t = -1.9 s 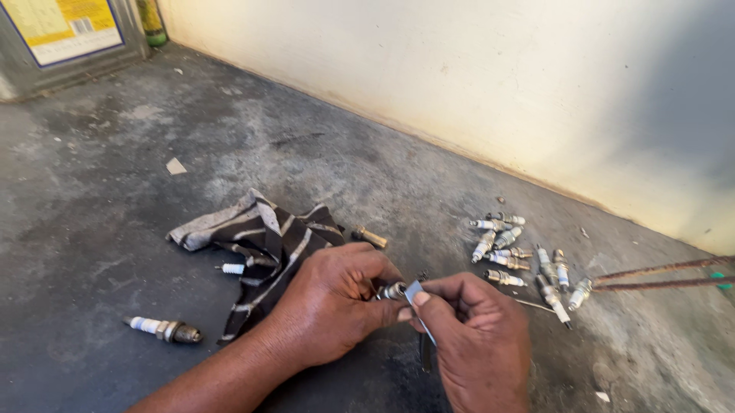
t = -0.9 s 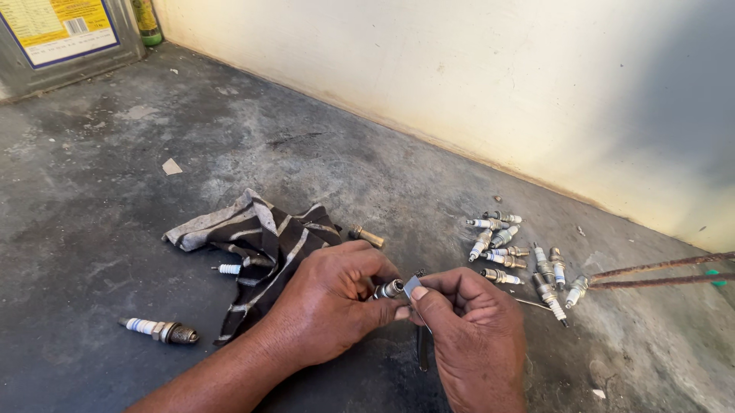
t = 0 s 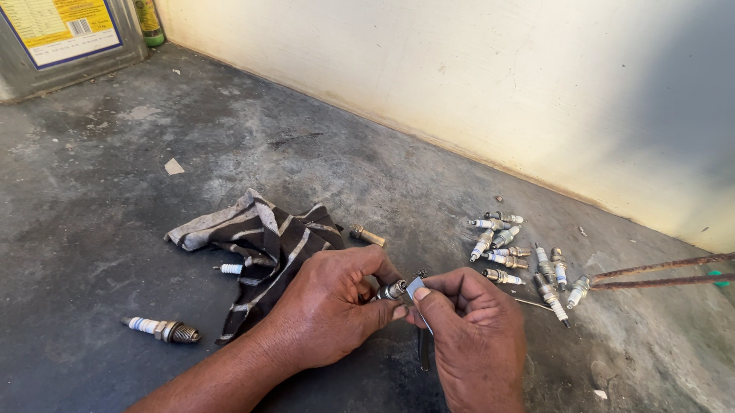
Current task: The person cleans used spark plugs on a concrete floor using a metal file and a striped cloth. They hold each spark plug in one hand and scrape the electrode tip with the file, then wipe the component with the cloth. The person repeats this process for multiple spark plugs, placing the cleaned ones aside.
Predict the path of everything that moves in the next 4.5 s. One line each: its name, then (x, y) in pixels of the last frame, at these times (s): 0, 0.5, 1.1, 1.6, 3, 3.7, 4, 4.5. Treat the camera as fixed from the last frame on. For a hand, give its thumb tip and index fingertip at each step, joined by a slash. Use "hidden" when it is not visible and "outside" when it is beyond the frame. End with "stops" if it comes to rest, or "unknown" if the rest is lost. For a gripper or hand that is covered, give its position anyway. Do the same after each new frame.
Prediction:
small flat metal file: (419, 296) (421, 295) (422, 302) (416, 306) (417, 303) (415, 294) (428, 284) (421, 286)
right hand: (419, 288)/(414, 290) (422, 286)/(418, 288) (421, 292)/(415, 293) (416, 295)/(411, 294) (419, 292)/(415, 294) (418, 290)/(414, 292) (432, 280)/(430, 283) (426, 285)/(429, 278)

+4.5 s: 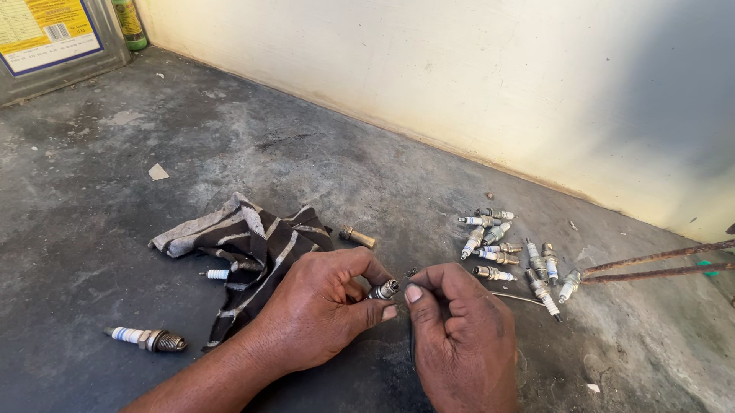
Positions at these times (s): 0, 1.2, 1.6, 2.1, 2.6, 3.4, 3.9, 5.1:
left hand: (394, 313)/(379, 298) (387, 303)/(393, 283) (389, 302)/(393, 281) (388, 307)/(396, 285) (382, 293)/(388, 281) (386, 294)/(394, 285) (387, 292)/(393, 284) (380, 287)/(391, 290)

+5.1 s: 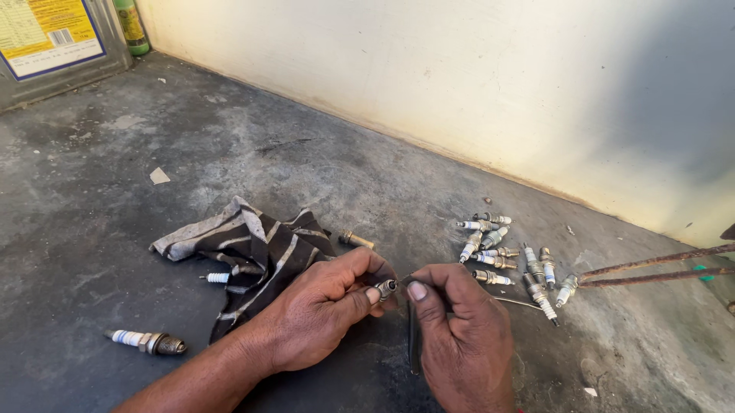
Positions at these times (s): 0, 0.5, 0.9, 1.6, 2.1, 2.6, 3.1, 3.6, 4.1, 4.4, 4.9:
spark plug with threaded metal tip: (384, 289) (383, 289) (385, 287) (385, 285) (383, 284) (382, 290) (372, 295) (367, 302) stops
small flat metal file: (409, 285) (402, 287) (405, 288) (405, 287) (401, 285) (402, 289) (406, 282) (389, 295) (418, 284) (387, 292) (385, 292)
left hand: (379, 289)/(390, 293) (377, 288)/(391, 295) (383, 297)/(390, 288) (383, 300)/(392, 286) (388, 303)/(389, 285) (388, 310)/(385, 292) (380, 314)/(374, 287) (375, 320)/(366, 296) (371, 319)/(368, 292) (370, 320)/(361, 298) (370, 321)/(356, 301)
right hand: (414, 283)/(415, 281) (407, 283)/(409, 282) (408, 283)/(411, 280) (406, 280)/(413, 280) (407, 281)/(409, 279) (408, 283)/(408, 283) (412, 281)/(412, 273) (391, 293)/(398, 287) (421, 288)/(424, 287) (392, 292)/(398, 291) (391, 290)/(396, 287)

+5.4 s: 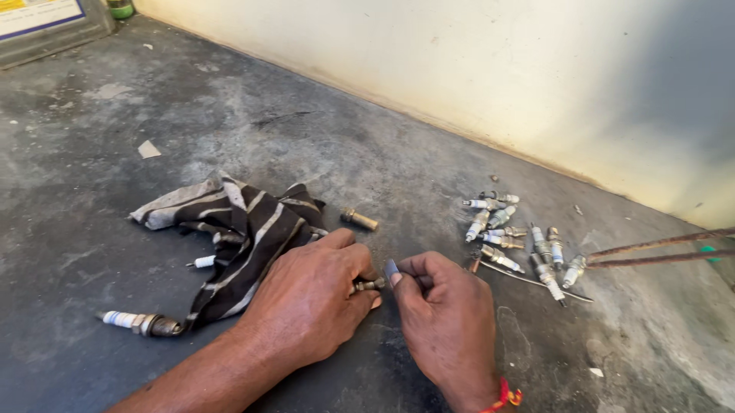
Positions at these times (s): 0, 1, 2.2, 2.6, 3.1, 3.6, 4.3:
left hand: (375, 302)/(360, 281) (372, 299)/(358, 281) (372, 289)/(363, 279) (374, 285)/(359, 280) (362, 295)/(353, 280) (358, 295)/(355, 277) (354, 298)/(342, 288)
right hand: (396, 267)/(405, 266) (389, 269)/(398, 270) (396, 276)/(401, 271) (402, 272)/(401, 257) (400, 285)/(396, 260) (387, 278)/(393, 261) (393, 277)/(392, 264)

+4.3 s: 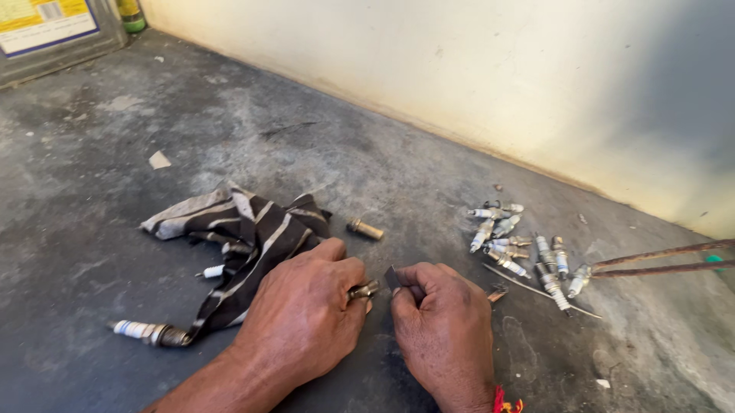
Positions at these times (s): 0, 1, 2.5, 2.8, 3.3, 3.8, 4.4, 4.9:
spark plug with threaded metal tip: (363, 291) (356, 284) (361, 275) stops
small flat metal file: (393, 280) (381, 298) (381, 285) stops
left hand: (363, 305)/(352, 295) (352, 291)/(368, 279) (356, 281)/(368, 267) stops
right hand: (402, 285)/(401, 271) (391, 295)/(394, 285) (388, 286)/(392, 282) (390, 284)/(395, 278) (397, 285)/(399, 280) (391, 288)/(394, 277) stops

